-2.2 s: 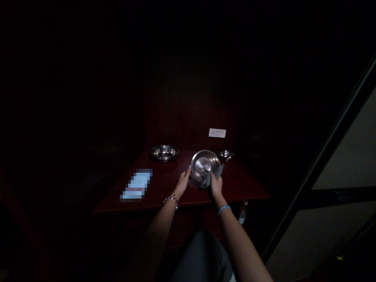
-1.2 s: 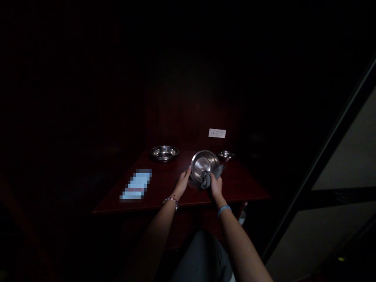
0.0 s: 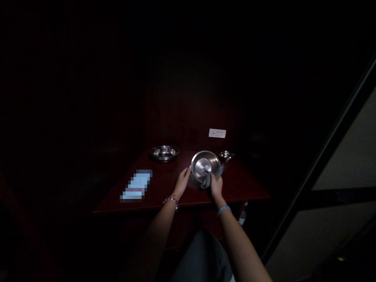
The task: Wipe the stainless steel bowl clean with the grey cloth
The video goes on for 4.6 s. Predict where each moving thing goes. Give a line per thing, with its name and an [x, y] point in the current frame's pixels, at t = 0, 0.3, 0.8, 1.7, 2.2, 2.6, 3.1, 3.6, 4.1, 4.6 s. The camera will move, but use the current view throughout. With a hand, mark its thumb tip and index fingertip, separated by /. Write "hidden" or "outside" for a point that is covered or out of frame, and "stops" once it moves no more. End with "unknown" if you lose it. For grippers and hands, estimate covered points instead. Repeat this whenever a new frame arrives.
left hand: [191, 167]/[194, 173] [191, 167]/[194, 173] [191, 167]/[194, 173] [191, 167]/[193, 174] [190, 167]/[192, 175] [189, 167]/[193, 173] [201, 179]/[198, 169] [194, 170]/[194, 166] [203, 181]/[199, 171] [195, 174]/[192, 164]

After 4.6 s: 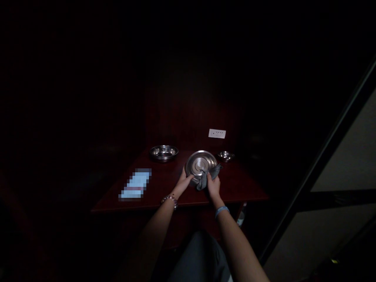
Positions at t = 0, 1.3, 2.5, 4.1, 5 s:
left hand: [194, 174]/[192, 164] [189, 167]/[191, 168] [191, 173]/[192, 171] stops

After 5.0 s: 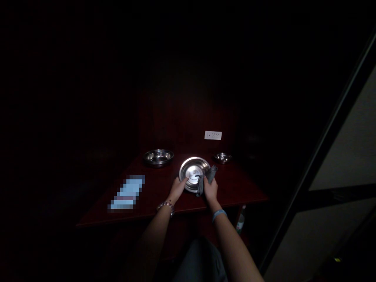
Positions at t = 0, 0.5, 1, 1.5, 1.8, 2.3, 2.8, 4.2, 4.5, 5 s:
left hand: [189, 177]/[189, 176] [190, 175]/[191, 174] [193, 181]/[194, 175] [189, 178]/[186, 171] [194, 178]/[188, 168] [192, 178]/[190, 170] [194, 180]/[193, 171] unknown

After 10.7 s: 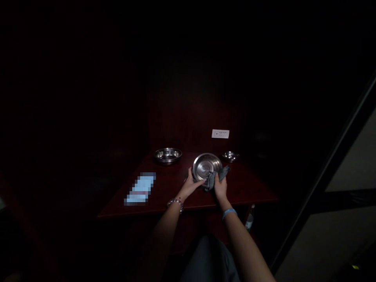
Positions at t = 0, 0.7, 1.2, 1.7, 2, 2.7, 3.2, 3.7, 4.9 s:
left hand: [205, 180]/[196, 166] [194, 169]/[196, 169] [208, 182]/[200, 168] [203, 178]/[201, 170] [195, 169]/[194, 164] [205, 180]/[197, 168] [194, 173]/[196, 168] stops

